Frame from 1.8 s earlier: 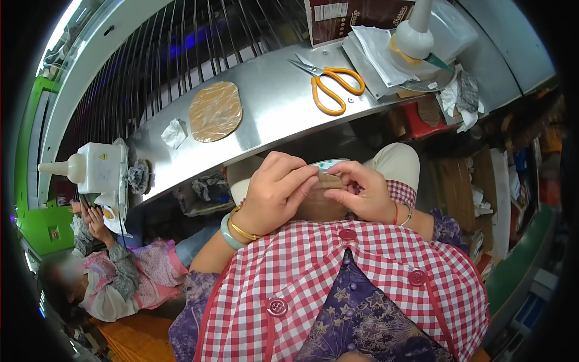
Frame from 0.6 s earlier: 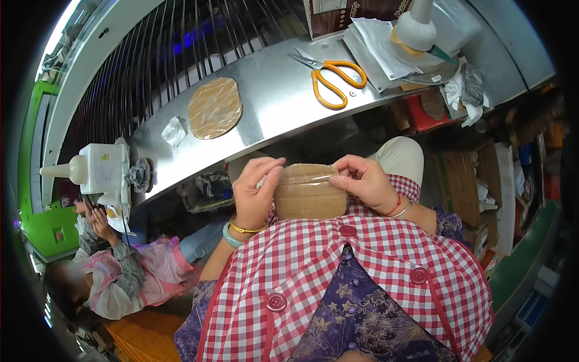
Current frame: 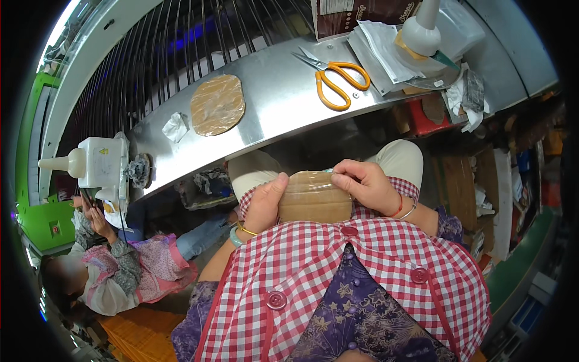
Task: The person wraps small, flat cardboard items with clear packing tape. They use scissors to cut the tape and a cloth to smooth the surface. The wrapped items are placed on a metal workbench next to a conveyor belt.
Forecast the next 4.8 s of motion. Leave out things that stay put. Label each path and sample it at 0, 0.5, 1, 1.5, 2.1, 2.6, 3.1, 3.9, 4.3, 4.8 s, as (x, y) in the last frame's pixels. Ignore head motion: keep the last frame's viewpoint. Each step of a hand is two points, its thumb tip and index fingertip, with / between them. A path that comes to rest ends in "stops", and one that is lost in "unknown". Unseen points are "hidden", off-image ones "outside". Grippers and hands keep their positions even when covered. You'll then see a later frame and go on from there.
small tape-wrapped cardboard disc: (314, 197) (316, 194) (275, 113) (284, 103) (279, 124) (299, 115) (297, 85) (298, 97) (290, 109) (286, 111)
roll of clear packing tape: (327, 171) (325, 148) (321, 125) (309, 138) (307, 162) (292, 183) (295, 150) (282, 176) (283, 161) (290, 182)
left hand: (281, 175)/(298, 181) (293, 176)/(300, 176) (245, 123)/(255, 109) (249, 104)/(264, 96) (273, 132)/(271, 121) (278, 120)/(279, 110) (309, 170)/(300, 149) (298, 178)/(293, 173) (297, 161)/(274, 141) (299, 158)/(294, 157)
right hand: (335, 179)/(333, 180) (336, 173)/(338, 177) (330, 107)/(324, 101) (315, 133)/(313, 125) (312, 146)/(309, 145) (314, 116)/(306, 106) (320, 78)/(309, 71) (315, 84)/(309, 81) (306, 96)/(302, 91) (300, 101)/(298, 95)

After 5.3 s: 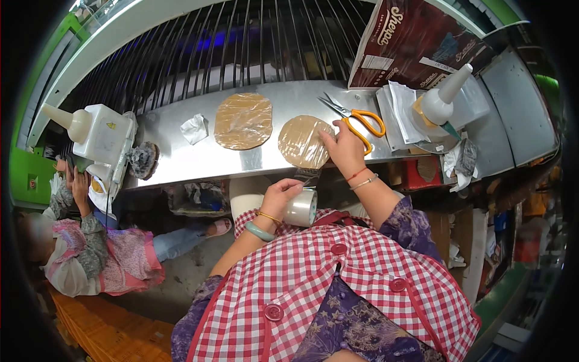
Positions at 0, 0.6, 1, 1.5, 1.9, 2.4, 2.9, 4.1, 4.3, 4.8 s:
small tape-wrapped cardboard disc: (306, 142) (304, 143) (304, 143) (304, 143) (304, 143) (304, 143) (304, 143) (304, 146) (314, 135) (348, 125)
roll of clear packing tape: (300, 207) (300, 207) (301, 207) (300, 208) (300, 210) (297, 209) (295, 209) (266, 195) (264, 159) (284, 101)
orange-handled scissors: (356, 119) (349, 124) (353, 133) (369, 185) (355, 201) (333, 192) (328, 189) (346, 189) (353, 183) (367, 179)
left hand: (300, 187)/(302, 184) (300, 187)/(301, 183) (301, 186)/(300, 179) (305, 186)/(306, 181) (306, 188)/(306, 187) (304, 190)/(304, 188) (303, 191)/(303, 189) (269, 192)/(272, 178) (271, 156)/(272, 140) (294, 120)/(304, 117)
right hand: (323, 136)/(335, 127) (359, 129)/(364, 118) (370, 138)/(373, 130) (368, 207)/(367, 182) (364, 218)/(355, 199) (343, 211)/(335, 192) (337, 207)/(337, 196) (348, 208)/(344, 184) (351, 200)/(348, 181) (361, 191)/(357, 183)

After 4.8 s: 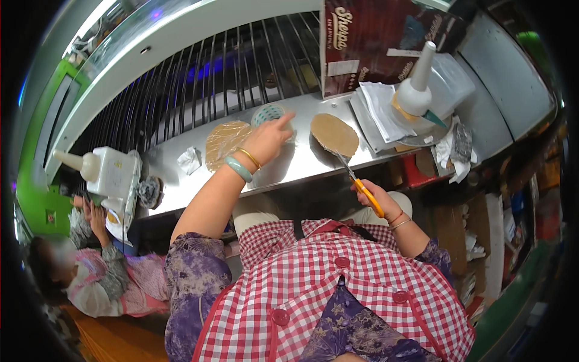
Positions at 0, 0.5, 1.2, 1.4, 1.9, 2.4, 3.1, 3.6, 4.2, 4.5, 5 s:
small tape-wrapped cardboard disc: (335, 135) (331, 145) (300, 98) (296, 103) (319, 157) (349, 153) (349, 160) (352, 151) (338, 170) (326, 166) (315, 168)
roll of clear packing tape: (271, 123) (285, 135) stops
orange-handled scissors: (359, 185) (356, 201) (359, 194) (343, 142) (340, 132) stops
left hand: (281, 139)/(289, 135) (286, 155)/(302, 132) (291, 99)/(296, 94) (286, 106)/(293, 96) (304, 145)/(307, 138) (315, 178)/(302, 145) (306, 157)/(307, 132) (296, 158)/(286, 127) (314, 146)/(321, 137) (300, 149)/(316, 146) (290, 147)/(318, 150)
right hand: (355, 197)/(352, 189) (347, 213)/(349, 199) (350, 200)/(359, 179) (340, 149)/(353, 139) (370, 141)/(374, 120) (374, 138)/(374, 135) (386, 149)/(376, 151) (390, 137)/(380, 139) (369, 153)/(365, 154) (365, 136)/(350, 141) (344, 170)/(349, 154)

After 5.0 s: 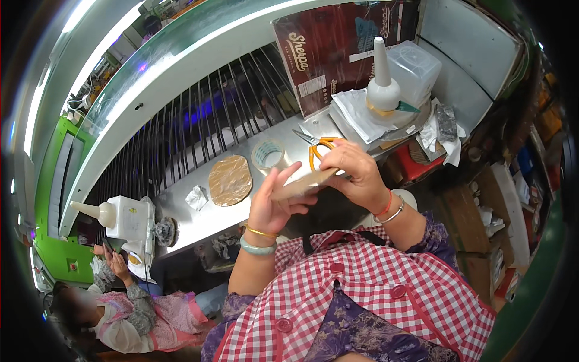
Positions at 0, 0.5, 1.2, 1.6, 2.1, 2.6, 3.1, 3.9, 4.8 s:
small tape-wrapped cardboard disc: (306, 184) (311, 199) (315, 210) (314, 206) (296, 186) (289, 184) (290, 175) (311, 169) (310, 173)
orange-handled scissors: (318, 147) (318, 147) (318, 147) (318, 147) (318, 147) (318, 147) (318, 147) (323, 140) (350, 162)
left hand: (275, 170)/(303, 168) (287, 189)/(281, 161) (293, 190)/(294, 186) (296, 202)/(298, 197) (277, 195)/(293, 189) (288, 195)/(291, 196) (292, 189)/(290, 192) (296, 194)/(294, 187) (295, 198)/(292, 191)
right hand: (325, 181)/(325, 166) (329, 185)/(323, 182) (325, 195)/(325, 193) (328, 189)/(327, 190) (328, 198)/(319, 187) (327, 194)/(314, 180) (333, 191)/(323, 170) (337, 152)/(337, 149) (354, 171)/(356, 157)

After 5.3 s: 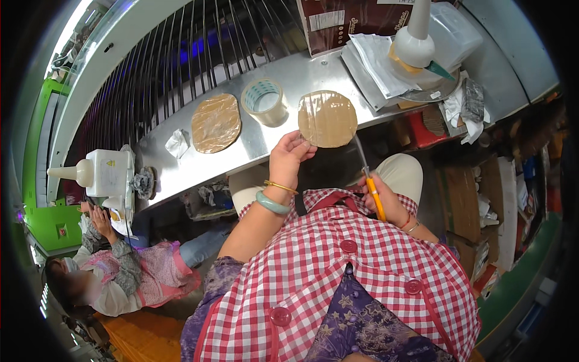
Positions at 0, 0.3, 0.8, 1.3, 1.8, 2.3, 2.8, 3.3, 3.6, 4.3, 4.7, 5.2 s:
orange-handled scissors: (371, 185) (363, 194) (352, 178) (349, 169) (355, 169) (351, 170) (356, 165) (337, 177) (329, 175) (344, 170) (370, 130) (364, 92)
left hand: (307, 142)/(300, 133) (308, 143)/(306, 137) (308, 144)/(306, 138) (311, 145)/(304, 129) (310, 146)/(300, 127) (253, 186)/(254, 181) (230, 191)/(233, 193) (224, 183)/(223, 185) (232, 181)/(231, 184) (246, 185)/(245, 186) (235, 201)/(232, 198) (351, 129)/(345, 102)
right hand: (360, 196)/(361, 185) (358, 210)/(356, 200) (347, 188)/(343, 182) (345, 177)/(347, 178) (348, 178)/(357, 177) (344, 178)/(351, 173) (358, 176)/(358, 173) (337, 195)/(345, 185) (327, 192)/(341, 184) (346, 180)/(353, 184) (365, 136)/(367, 143) (351, 91)/(361, 101)

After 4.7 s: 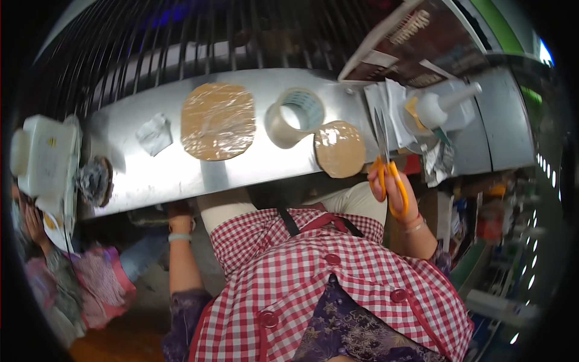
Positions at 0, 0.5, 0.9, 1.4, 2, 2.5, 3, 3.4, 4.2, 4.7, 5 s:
small tape-wrapped cardboard disc: (339, 149) (340, 140) (325, 137) (232, 179) (127, 201) (127, 201) (127, 201) (127, 201) (99, 199) (101, 178) (99, 175)
orange-handled scissors: (388, 172) (363, 126) (359, 127) (347, 117) (343, 114) (343, 112) (348, 123) (353, 139) stops
dark gray crumpled cloth pad: (95, 181) (95, 181) (95, 181) (95, 181) (94, 174) (94, 175) (97, 178) (260, 199) (257, 215) (242, 220) (228, 212)
left hand: (185, 203)/(181, 199) (353, 159)/(357, 135) (335, 158)/(347, 136) (230, 204)/(247, 186) (103, 172)/(85, 177) (94, 179)/(85, 185) (104, 192)/(95, 181) (269, 212)/(254, 185) (115, 157)/(89, 153) (113, 139)/(95, 137) (115, 159)/(98, 155)
right hand: (384, 176)/(374, 178) (354, 122)/(354, 131) (350, 127)/(351, 134) (345, 122)/(354, 120) (345, 119)/(355, 114) (346, 118)/(356, 115) (355, 119)/(362, 110) (286, 188)/(277, 147) (274, 204)/(258, 178) (260, 209)/(242, 178) (247, 200)/(230, 169)

